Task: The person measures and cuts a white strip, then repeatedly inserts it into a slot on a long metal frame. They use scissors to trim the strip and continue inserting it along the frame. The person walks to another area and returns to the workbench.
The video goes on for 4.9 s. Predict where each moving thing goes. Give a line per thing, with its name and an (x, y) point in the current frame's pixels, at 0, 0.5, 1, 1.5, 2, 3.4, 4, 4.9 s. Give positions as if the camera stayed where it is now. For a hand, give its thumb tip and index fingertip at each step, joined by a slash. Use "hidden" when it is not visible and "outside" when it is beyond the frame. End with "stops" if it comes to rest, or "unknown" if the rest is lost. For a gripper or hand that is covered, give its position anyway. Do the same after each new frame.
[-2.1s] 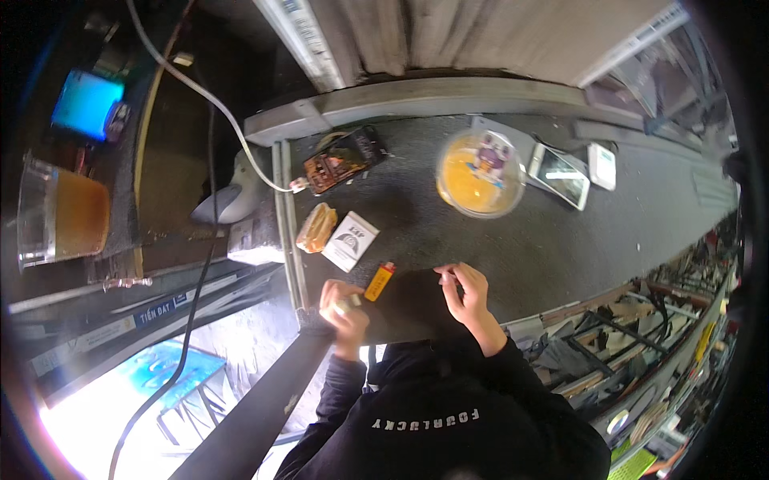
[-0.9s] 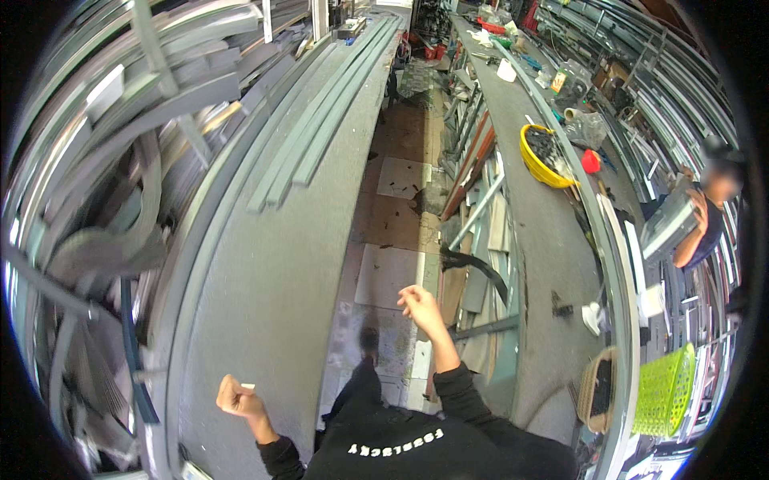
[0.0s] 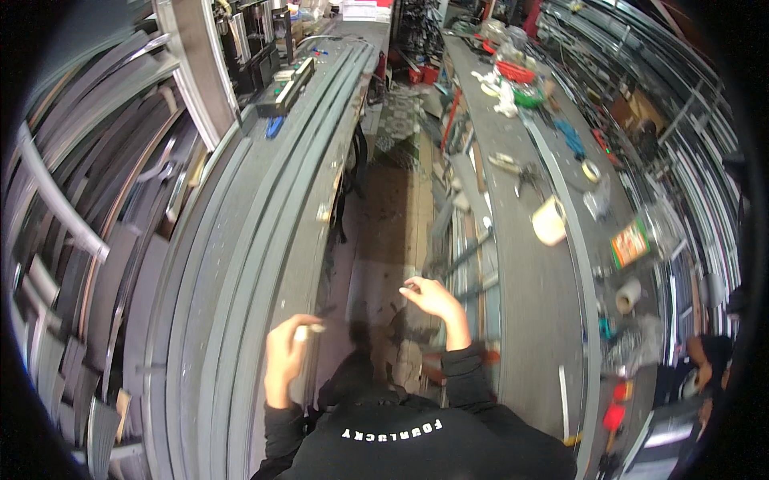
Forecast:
white flexible strip: hidden (327, 41) (327, 41) (334, 64) (349, 45) (392, 47) (390, 58) (401, 59)
left hand: (306, 327)/(314, 323) (359, 99)/(366, 118) (371, 57)/(377, 69) (287, 51)/(286, 53) (302, 44)/(302, 44) (385, 22)/(379, 26) (397, 56)/(395, 61) (392, 75)/(381, 77)
right hand: (403, 291)/(409, 283) (423, 172)/(428, 177) (405, 89)/(408, 95) (377, 83)/(376, 79) (386, 66)/(387, 71) (385, 72)/(383, 74) (388, 57)/(392, 60) (389, 51)/(387, 57)

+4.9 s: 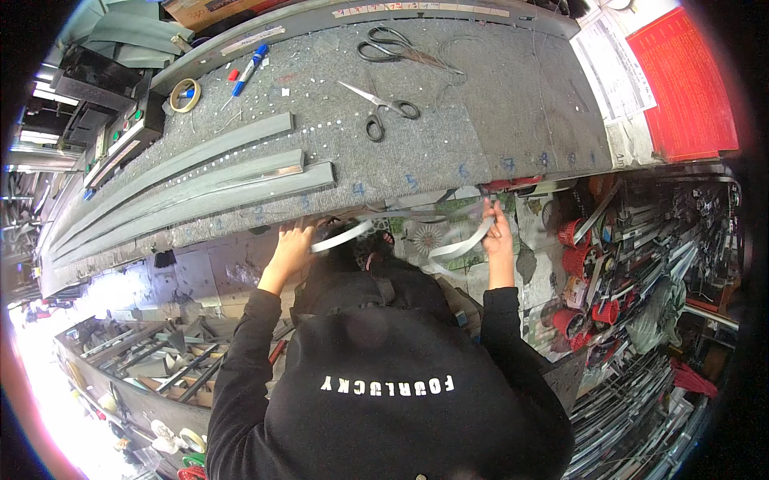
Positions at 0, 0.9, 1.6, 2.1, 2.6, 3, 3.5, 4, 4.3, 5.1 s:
white flexible strip: (451, 251) (344, 274) (372, 293) (363, 296) (277, 246) (181, 250) (508, 221) (481, 217) (450, 199) (339, 155)
left hand: (323, 255)/(318, 229) (154, 280)/(166, 284) (114, 340)/(120, 337) (142, 288)/(149, 286) (95, 328)/(103, 318) (82, 290)/(92, 281) (381, 297)/(370, 285) (313, 252)/(303, 249) (291, 221)/(303, 214) (287, 119)/(283, 117)
right hand: (502, 201)/(479, 201) (560, 228)/(555, 210) (674, 285)/(671, 276) (668, 314)/(670, 322) (519, 244)/(523, 244) (496, 179)/(495, 193) (580, 96)/(553, 76) (684, 145)/(675, 137) (532, 122)/(531, 138) (378, 184)/(390, 187)

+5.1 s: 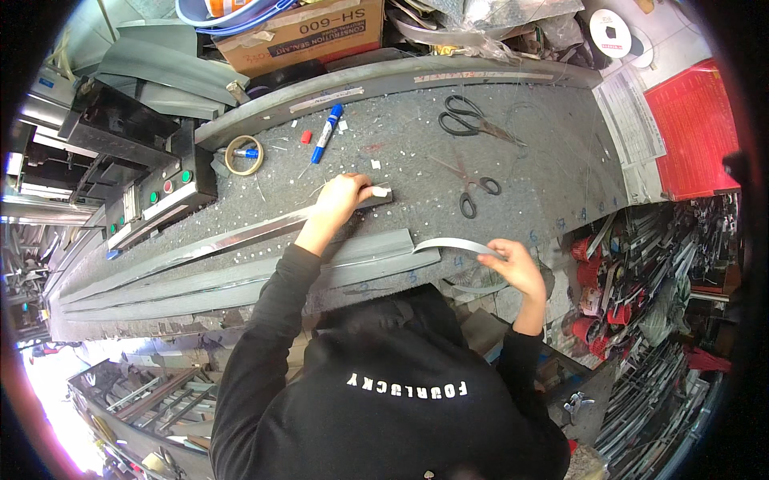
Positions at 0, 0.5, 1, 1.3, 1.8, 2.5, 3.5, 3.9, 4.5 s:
white flexible strip: (463, 244) (445, 203) (421, 193) (416, 187) (429, 168) (420, 179) (410, 179) (411, 212) (411, 211)
long grey slotted frame profile: (222, 242) (228, 239) (237, 236) (237, 233) (243, 222) stops
left hand: (374, 191)/(366, 186) (375, 208)/(373, 194) (372, 214)/(374, 198) (372, 213)/(375, 198) (361, 173)/(364, 161) (401, 194)/(427, 195) (354, 183)/(365, 168) (327, 176)/(345, 162) (335, 173)/(346, 160)
right hand: (479, 258)/(484, 258) (461, 209)/(459, 213) (443, 195)/(436, 201) (436, 192)/(429, 197) (442, 188)/(432, 188) (411, 211)/(404, 207) (416, 193)/(400, 194) (437, 217)/(424, 232) (435, 216)/(425, 232)

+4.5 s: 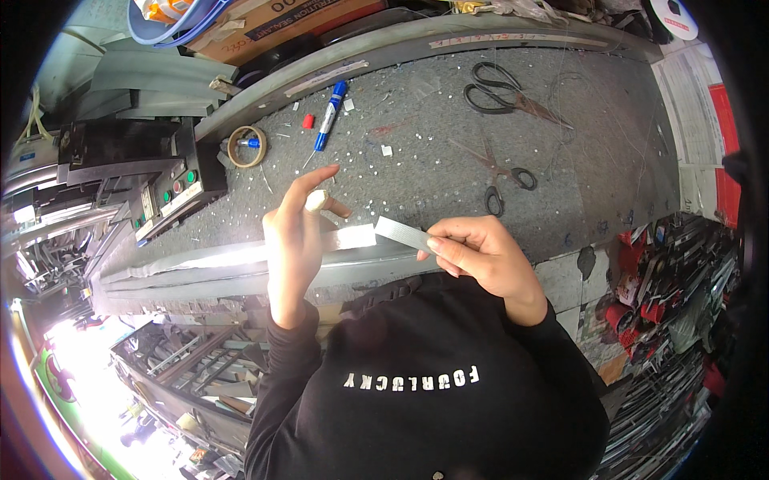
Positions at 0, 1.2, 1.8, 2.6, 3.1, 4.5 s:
white flexible strip: (405, 235) (405, 229) (405, 225) (392, 246) (393, 252) (409, 251)
long grey slotted frame profile: (228, 256) (229, 252) (228, 255) (228, 256) (227, 260) (232, 272)
left hand: (315, 190)/(331, 168) (362, 249)/(370, 196) (365, 253)/(370, 197) (371, 255)/(371, 200) (371, 267)/(381, 215) (399, 271)/(400, 236)
right hand: (433, 243)/(421, 259) (433, 239)/(420, 251) (432, 239)/(419, 247) (420, 257)/(409, 265) (426, 254)/(422, 268) (423, 252)/(425, 256)

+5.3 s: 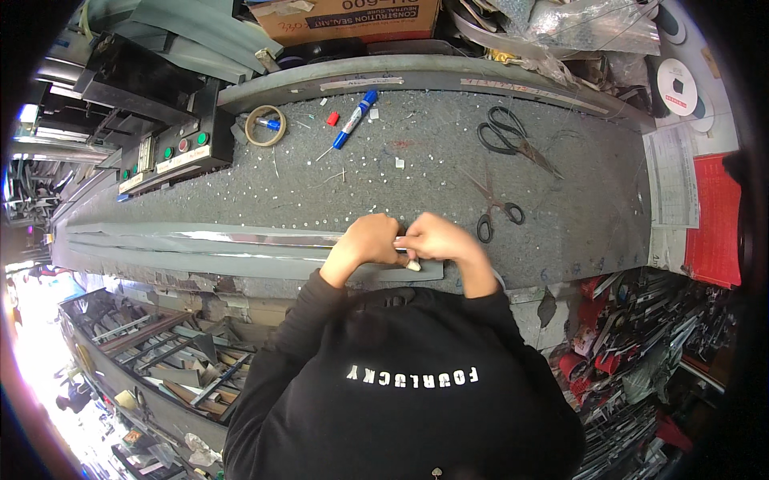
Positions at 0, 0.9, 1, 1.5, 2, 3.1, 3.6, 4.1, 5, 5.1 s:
white flexible strip: (401, 244) (460, 233) (444, 232) (427, 232) (434, 233) (427, 233) (419, 242) (430, 239) (415, 251) (416, 251)
long grey slotted frame profile: (228, 238) (209, 230) (197, 228) (198, 233) (190, 230) (194, 233) (203, 237) stops
left hand: (406, 265)/(391, 243) (422, 259)/(406, 234) (423, 258)/(407, 233) (421, 257)/(408, 235) (421, 257)/(409, 233) (418, 260)/(405, 237) (411, 263)/(400, 240) stops
right hand: (423, 244)/(439, 261) (454, 225)/(461, 241) (456, 230)/(458, 242) (429, 228)/(440, 241) (431, 229)/(447, 243) (430, 234)/(445, 248) (425, 237)/(440, 252) (436, 239)/(447, 255) (414, 246)/(419, 262) (417, 246)/(424, 263)

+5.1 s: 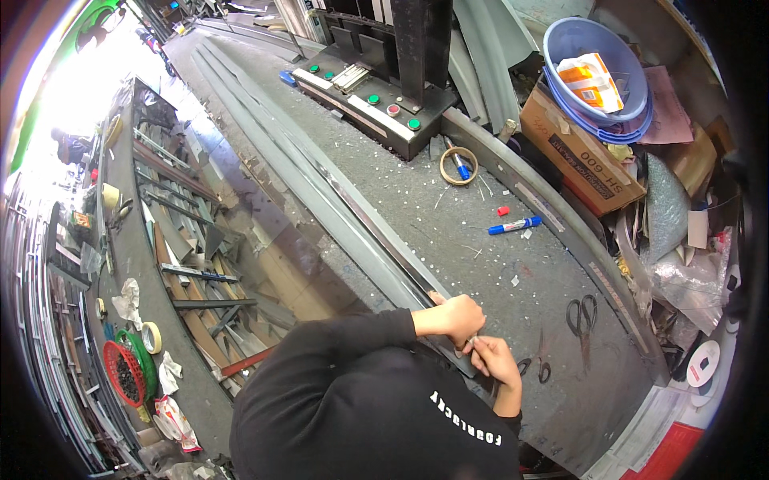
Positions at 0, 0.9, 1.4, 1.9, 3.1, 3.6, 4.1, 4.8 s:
white flexible strip: (472, 344) (484, 329) (483, 310) (477, 330) (473, 323) (478, 326) (474, 330) (481, 321)
long grey slotted frame profile: (335, 186) (365, 181) (375, 187) (371, 187) (374, 195) (373, 195) (375, 195) (384, 199)
left hand: (454, 350)/(460, 329) (469, 318)/(489, 288) (473, 312)/(487, 280) (494, 301)/(463, 288) (492, 308)/(462, 294) stops
right hand: (476, 342)/(469, 356) (490, 341)/(493, 347) (486, 314)/(488, 316) (483, 330)/(484, 334) (476, 328)/(474, 339) (483, 335)/(480, 347) (477, 342)/(475, 355) (486, 332)/(483, 339)

